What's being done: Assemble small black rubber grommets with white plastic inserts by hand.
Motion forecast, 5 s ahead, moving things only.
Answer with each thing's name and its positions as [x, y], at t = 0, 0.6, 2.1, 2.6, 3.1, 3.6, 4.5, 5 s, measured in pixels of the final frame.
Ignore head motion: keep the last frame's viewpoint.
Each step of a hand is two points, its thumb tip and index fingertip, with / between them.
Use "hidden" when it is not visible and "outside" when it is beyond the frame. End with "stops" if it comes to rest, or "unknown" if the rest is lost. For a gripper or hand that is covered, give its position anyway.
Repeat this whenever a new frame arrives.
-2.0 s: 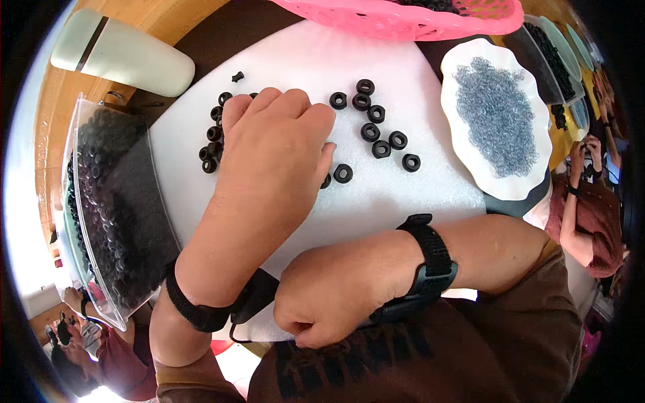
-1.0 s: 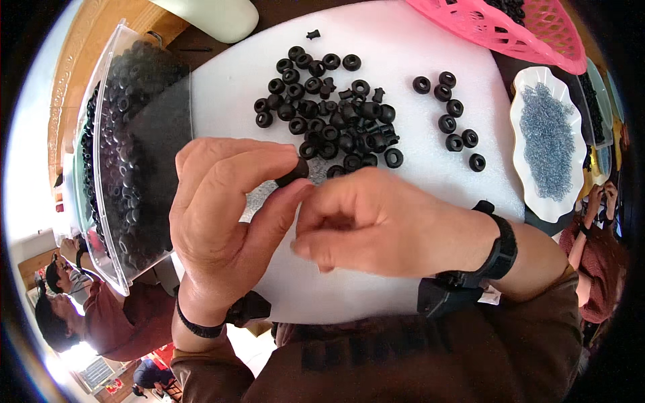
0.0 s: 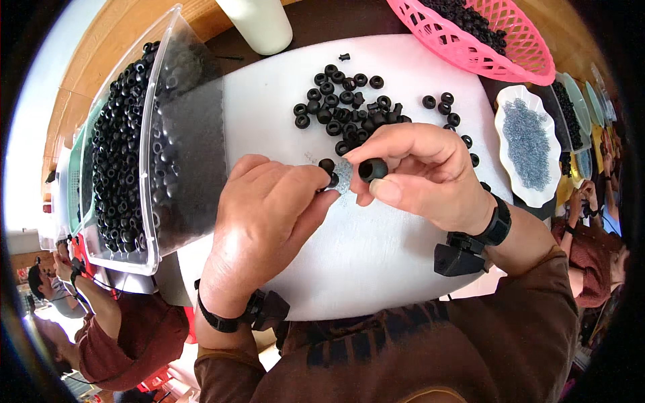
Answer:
round black hollow grommet: [373, 170] [388, 120] [361, 158] [355, 167] [363, 178] [362, 154] [362, 169] [352, 183]
small black plunger insert: hidden hidden [331, 207] [331, 207] [331, 207] [331, 207] [315, 172] [330, 174]
tiny metal coil spring: hidden hidden [341, 162] [347, 159] [353, 155] [359, 152] [360, 167] [349, 183]
left hand: [324, 193]/[317, 183] [339, 233]/[342, 215] [312, 178]/[318, 158] [327, 182]/[334, 158] [341, 201]/[346, 160] [326, 209]/[330, 185] [312, 179]/[299, 165] [324, 179]/[315, 168]
right hand: [376, 188]/[352, 155] [399, 125]/[363, 108] [371, 155]/[341, 146] [366, 175]/[335, 157] [375, 169]/[341, 168] [377, 140]/[349, 157] [378, 154]/[351, 172] [366, 173]/[348, 186]

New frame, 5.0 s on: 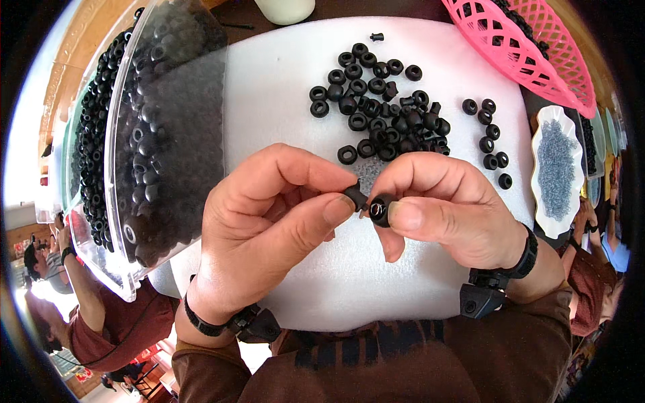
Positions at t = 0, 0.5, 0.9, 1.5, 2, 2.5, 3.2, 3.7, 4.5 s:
small black plunger insert: [356, 197] [356, 210] [356, 212] [361, 206] [366, 202] [365, 210] [367, 208] [361, 214] [366, 207]
left hand: [346, 203]/[335, 182] [350, 217]/[335, 192] [351, 226]/[334, 199] [348, 212]/[346, 189] [351, 214]/[355, 190] [337, 218]/[348, 186] [343, 224]/[350, 190] [333, 223]/[348, 197] [356, 224]/[350, 185]
right hand: [404, 204]/[373, 208] [400, 207]/[370, 214] [398, 221]/[371, 216] [381, 238]/[369, 207] [381, 233]/[375, 205] [381, 236]/[375, 208] [382, 240]/[375, 209] [383, 247]/[371, 214] [390, 233]/[381, 203]

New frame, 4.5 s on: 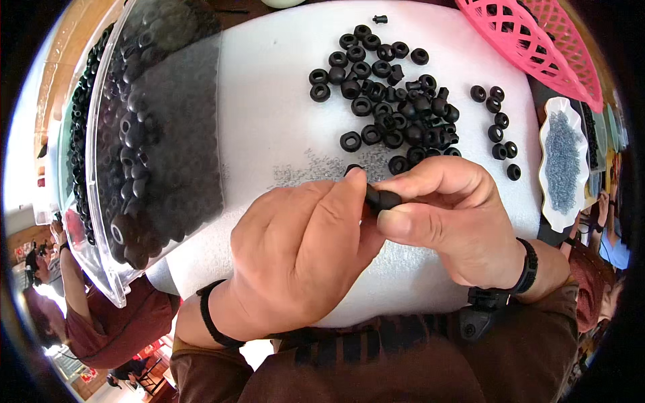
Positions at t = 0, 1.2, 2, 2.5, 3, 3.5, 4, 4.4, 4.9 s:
round black hollow grommet: [387, 203] [391, 187] [381, 205] [374, 213] [365, 228] [377, 230] [388, 220] [380, 213] [382, 218]
left hand: [359, 215]/[354, 171] [356, 187]/[359, 152] [363, 204]/[368, 156] [360, 202]/[343, 181] [368, 229]/[327, 220] [372, 220]/[329, 228] [367, 207]/[337, 227] [367, 217]/[333, 219] [361, 204]/[334, 223]
right hand: [400, 225]/[389, 191] [425, 180]/[396, 176] [408, 193]/[359, 169] [395, 195]/[350, 180] [388, 206]/[337, 231] [389, 212]/[352, 239] [399, 200]/[362, 231] [401, 185]/[361, 230] [399, 194]/[367, 234]

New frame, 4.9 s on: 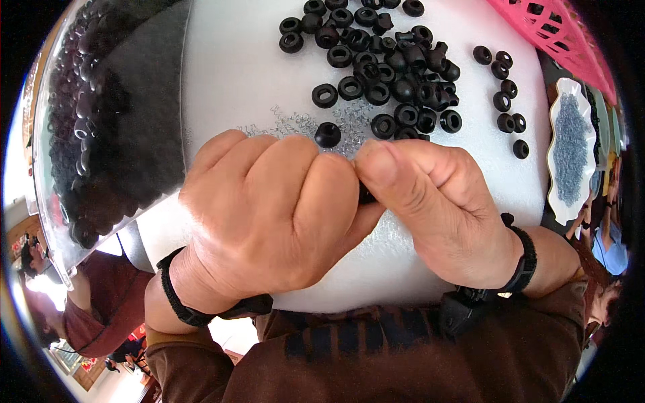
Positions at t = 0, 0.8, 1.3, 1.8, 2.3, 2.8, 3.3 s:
round black hollow grommet: [365, 192] [354, 175] [357, 172] [357, 175] [358, 178] [363, 166] [356, 169]
left hand: [343, 174]/[306, 195] [352, 181]/[304, 184] [337, 181]/[298, 198] [358, 160]/[318, 184] [379, 199]/[318, 180] [373, 187]/[307, 184] [370, 190]/[300, 181]
right hand: [387, 162]/[346, 211] [376, 169]/[323, 171] [370, 189]/[324, 178] [392, 151]/[334, 163] [384, 139]/[328, 184] [396, 129]/[332, 166] [391, 127]/[331, 179]

